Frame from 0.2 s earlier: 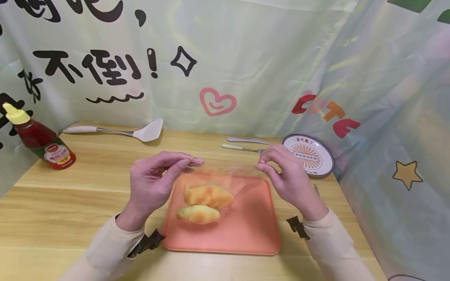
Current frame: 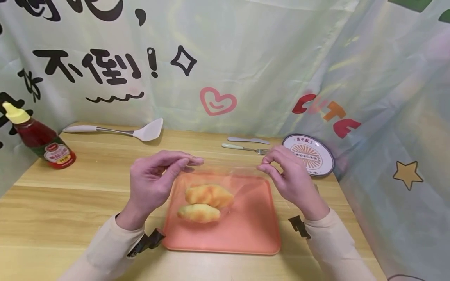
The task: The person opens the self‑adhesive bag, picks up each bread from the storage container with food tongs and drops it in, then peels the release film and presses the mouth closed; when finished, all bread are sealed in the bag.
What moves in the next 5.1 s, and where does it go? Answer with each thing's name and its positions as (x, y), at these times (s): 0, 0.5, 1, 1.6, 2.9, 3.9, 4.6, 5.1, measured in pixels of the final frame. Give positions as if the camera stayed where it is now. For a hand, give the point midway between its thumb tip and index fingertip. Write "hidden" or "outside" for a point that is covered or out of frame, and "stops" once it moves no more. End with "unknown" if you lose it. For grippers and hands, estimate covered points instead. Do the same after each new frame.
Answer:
clear plastic bag with two bread rolls: (213, 194) (212, 192) (214, 191) (215, 186) (111, 211) (129, 193) stops
left hand: (193, 162) (187, 159) (184, 157) (180, 153) (68, 159) (114, 146) (112, 145) unknown
right hand: (265, 169) (267, 170) (272, 171) (276, 168) (166, 183) (178, 156) (190, 155) unknown

